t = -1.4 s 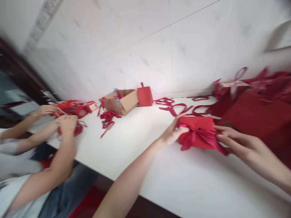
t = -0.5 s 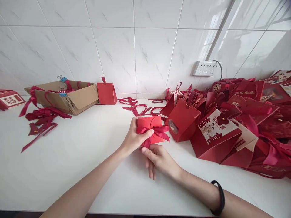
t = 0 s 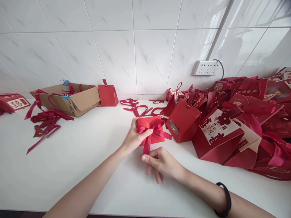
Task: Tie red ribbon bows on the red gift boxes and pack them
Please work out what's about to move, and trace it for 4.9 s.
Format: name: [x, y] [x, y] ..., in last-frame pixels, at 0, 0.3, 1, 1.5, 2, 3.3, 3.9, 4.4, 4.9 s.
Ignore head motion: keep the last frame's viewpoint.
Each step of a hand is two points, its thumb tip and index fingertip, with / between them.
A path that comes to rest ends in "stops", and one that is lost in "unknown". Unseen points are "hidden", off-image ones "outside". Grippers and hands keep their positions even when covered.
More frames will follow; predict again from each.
red gift box with ribbon bow: [151, 130] [150, 132] [151, 134] [149, 131] [149, 131] [152, 130] [153, 127] [141, 137] [142, 148]
left hand: [152, 129]/[144, 122] [152, 130]/[145, 123] [153, 132]/[145, 121] [151, 129]/[144, 121] [151, 127]/[143, 119] [144, 124]/[140, 128] [143, 121]/[141, 126] [130, 129]/[127, 133] [130, 137]/[127, 143]
right hand: [143, 154]/[153, 168] [165, 130]/[172, 140] [154, 156]/[170, 172] [156, 148]/[160, 159] [156, 155]/[154, 162] [164, 128]/[168, 134] [164, 126]/[168, 133] [152, 133]/[159, 140] unknown

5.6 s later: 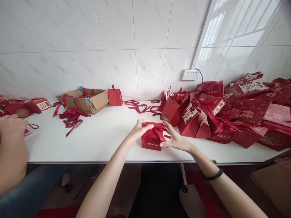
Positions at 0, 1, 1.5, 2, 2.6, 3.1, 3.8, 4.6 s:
red gift box with ribbon bow: [153, 136] [192, 112] [175, 113] [158, 115] [158, 127] [163, 124] [161, 122] [163, 120]
left hand: [152, 124]/[144, 120] [148, 140]/[148, 135] [216, 190]/[227, 177] [174, 146]/[184, 137] [147, 110]/[154, 115] [154, 127]/[155, 112] [147, 133]/[150, 109] [67, 71]/[73, 55]
right hand: [160, 144]/[161, 120] [198, 110]/[182, 109] unknown

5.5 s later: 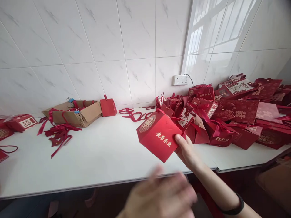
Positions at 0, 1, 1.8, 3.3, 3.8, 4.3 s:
red gift box with ribbon bow: [160, 136] [152, 150] [151, 155] [157, 155] [160, 156] [157, 158]
left hand: outside/[211, 204] [144, 145]/[142, 141] [154, 143]/[146, 132] [147, 146]/[144, 153] unknown
right hand: [175, 131]/[167, 126] [159, 165]/[157, 133] [162, 157]/[173, 171] [170, 162]/[170, 136] [165, 161]/[167, 138] [164, 165]/[166, 139]

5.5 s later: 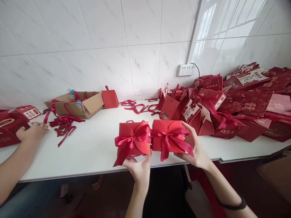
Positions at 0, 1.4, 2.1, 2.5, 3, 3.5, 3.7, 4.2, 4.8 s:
red gift box with ribbon bow: [169, 137] [170, 142] [173, 142] [166, 152] [163, 157] [164, 157] [164, 156] [166, 157] [167, 158]
red gift box with bow and cord handle: [134, 140] [134, 145] [127, 141] [131, 143] stops
left hand: [148, 145]/[123, 146] [148, 151]/[126, 153] [139, 148]/[115, 147] [143, 162]/[136, 147] [164, 171]/[170, 175] [173, 177]/[183, 178] [173, 177]/[184, 179] [176, 177]/[186, 180] [178, 179]/[188, 183]
right hand: [173, 151]/[179, 123] [175, 154]/[180, 125] [178, 156]/[185, 126] [175, 167]/[182, 134] [171, 176]/[182, 140] [172, 178]/[182, 141] [173, 178]/[183, 140] [173, 179]/[184, 139] [176, 177]/[187, 140]

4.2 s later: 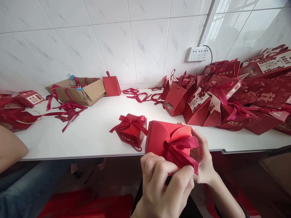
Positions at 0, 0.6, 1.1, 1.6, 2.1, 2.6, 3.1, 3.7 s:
red gift box with ribbon bow: [169, 145] [170, 146] [171, 147] [172, 148] [173, 149] [176, 149] [178, 150] [187, 146]
left hand: [179, 165]/[190, 168] [181, 167]/[192, 171] [182, 171]/[193, 174] [178, 172]/[198, 180] [181, 175]/[200, 183] [185, 174]/[187, 177] [43, 51]/[82, 72] [187, 166]/[197, 170]
right hand: [175, 166]/[190, 128] [178, 164]/[193, 129] [180, 163]/[194, 130] [181, 163]/[197, 131] [183, 164]/[198, 132] [186, 169]/[201, 133] [185, 163]/[207, 129] [194, 163]/[218, 131]

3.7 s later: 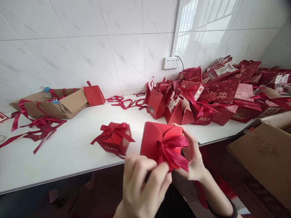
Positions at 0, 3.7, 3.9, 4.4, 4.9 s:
red gift box with bow and cord handle: [115, 139] [115, 139] [115, 139] [126, 146] [128, 145]
left hand: [160, 164]/[166, 165] [94, 140]/[97, 136] [102, 134]/[104, 133] [117, 146]/[109, 150] [112, 142]/[111, 149]
right hand: [170, 161]/[183, 129] [169, 143]/[169, 139] [131, 125]/[141, 133] [123, 127]/[133, 131] [133, 130]/[146, 139]

